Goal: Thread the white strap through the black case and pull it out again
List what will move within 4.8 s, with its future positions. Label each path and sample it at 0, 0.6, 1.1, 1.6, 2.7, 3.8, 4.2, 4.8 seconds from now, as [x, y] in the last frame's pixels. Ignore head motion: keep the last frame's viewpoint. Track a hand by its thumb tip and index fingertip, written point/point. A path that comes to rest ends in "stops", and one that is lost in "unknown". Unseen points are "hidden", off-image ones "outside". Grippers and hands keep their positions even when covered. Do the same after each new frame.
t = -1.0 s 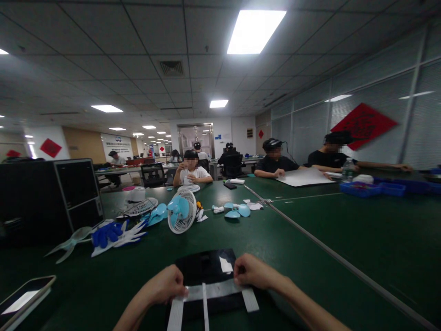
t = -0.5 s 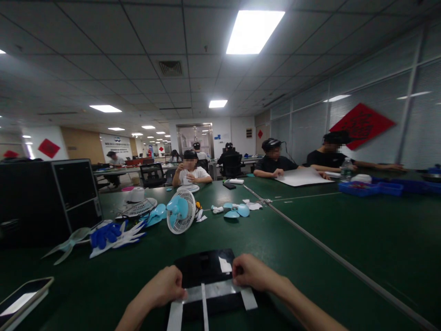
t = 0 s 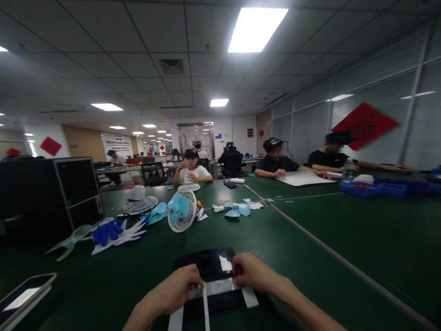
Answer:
black case: [205, 281] [205, 281] [205, 281] [205, 281] [205, 281] [204, 280] [210, 276] [329, 280]
white strap: [205, 290] [206, 290] [205, 290] [205, 289] [205, 290] [205, 288] [208, 285] [308, 267]
left hand: [188, 292]/[206, 293] [192, 293]/[206, 294] [192, 292]/[206, 294] [190, 292]/[204, 294] [176, 298]/[185, 301] [161, 259]/[157, 253] stops
right hand: [238, 281]/[234, 276] [205, 326]/[209, 325] [208, 309]/[205, 316] [212, 311]/[204, 313] [244, 290]/[238, 290] [214, 267]/[206, 256] [214, 258]/[213, 254] [331, 257]/[332, 264]

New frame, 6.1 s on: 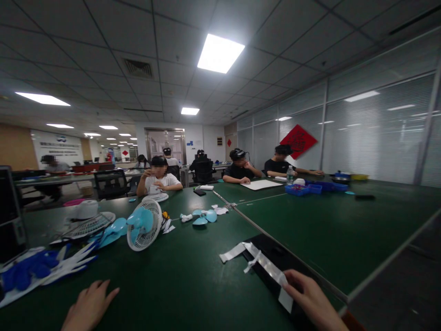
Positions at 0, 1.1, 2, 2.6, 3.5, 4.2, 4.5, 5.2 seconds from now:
black case: [271, 265] [271, 265] [287, 276] [232, 291] [170, 303] [169, 296] stops
white strap: [260, 257] [234, 236] [235, 233] [235, 233] [235, 233] [235, 233] [234, 230] [235, 215]
left hand: [114, 290]/[107, 284] [115, 289]/[110, 283] [116, 289]/[110, 283] [116, 288]/[110, 281] [153, 308]/[154, 275] [148, 305]/[148, 276] stops
right hand: [282, 282]/[276, 283] [253, 239]/[252, 235] [300, 259]/[303, 265] [243, 269]/[243, 270] [202, 295]/[196, 262] [217, 246]/[217, 236] [243, 242]/[242, 239] [247, 231]/[243, 232]

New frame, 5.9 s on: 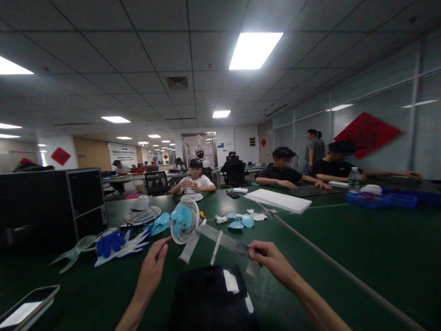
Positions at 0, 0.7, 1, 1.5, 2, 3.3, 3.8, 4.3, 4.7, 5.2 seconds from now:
white strap: [220, 238] [209, 268] [210, 301] [209, 310] stops
left hand: [168, 245]/[171, 238] [188, 266]/[188, 273] [186, 312]/[182, 311] [183, 319]/[181, 318] [182, 318]/[181, 317] [195, 316]/[211, 321] [197, 314]/[209, 315] [192, 315]/[203, 312] [187, 319]/[192, 316] [178, 321]/[185, 319]
right hand: [247, 253]/[246, 258] [242, 267]/[240, 268] [248, 294]/[246, 296] [246, 301]/[241, 299] [245, 301]/[240, 300] unknown

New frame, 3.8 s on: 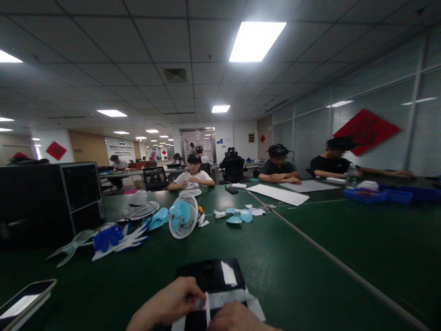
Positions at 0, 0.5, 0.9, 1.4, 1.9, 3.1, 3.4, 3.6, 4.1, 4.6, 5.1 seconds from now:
black case: [209, 291] [209, 291] [209, 291] [209, 291] [209, 291] [267, 278] [323, 291] [332, 296] [339, 297] stops
white strap: [207, 301] [207, 300] [207, 301] [207, 301] [207, 300] [256, 267] [313, 277] [320, 284] [322, 284] stops
left hand: [196, 306]/[208, 307] [190, 307]/[201, 303] [185, 310]/[190, 308] [176, 312]/[183, 310] [179, 285]/[177, 288] [165, 267]/[160, 261] stops

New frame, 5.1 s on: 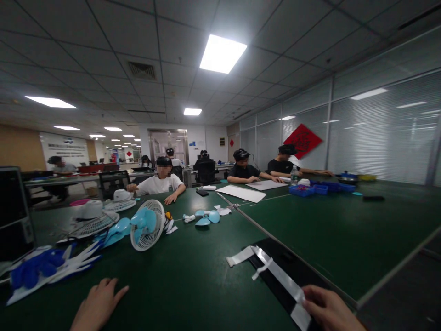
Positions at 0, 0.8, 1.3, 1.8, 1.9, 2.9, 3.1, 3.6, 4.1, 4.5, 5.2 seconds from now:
black case: [283, 274] [283, 274] [283, 274] [281, 272] [283, 274] [169, 299] [169, 300] [171, 299] [172, 293] stops
white strap: [270, 263] [239, 227] [235, 233] [235, 233] [235, 233] [235, 233] [235, 233] [235, 233] [235, 233] [236, 232] [238, 219]
left hand: [124, 288]/[116, 282] [125, 287]/[118, 282] [125, 287]/[118, 281] [125, 287]/[118, 281] [126, 287]/[118, 281] [139, 279]/[136, 269] [151, 290]/[149, 269] [151, 302]/[149, 273] [149, 299]/[147, 273] stops
right hand: [299, 300]/[294, 300] [247, 232]/[243, 235] [259, 243]/[256, 240] [289, 257]/[287, 258] [291, 259]/[289, 259] [183, 277]/[180, 273] [180, 279]/[177, 269] [202, 285]/[197, 261] [212, 256]/[213, 245] [237, 242]/[239, 238] [247, 232]/[244, 234]

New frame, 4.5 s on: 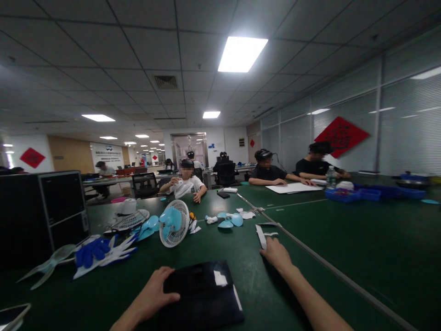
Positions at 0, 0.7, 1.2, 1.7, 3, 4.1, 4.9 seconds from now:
white strap: [262, 238] [264, 224] [235, 215] [196, 257] [196, 304] stops
left hand: [178, 295]/[175, 269] [177, 294]/[175, 270] [164, 258]/[166, 252] unknown
right hand: [263, 250]/[266, 245] [275, 240]/[271, 242] [252, 229]/[248, 228] [228, 262]/[225, 264] [231, 292]/[227, 293] [231, 296]/[226, 290] outside

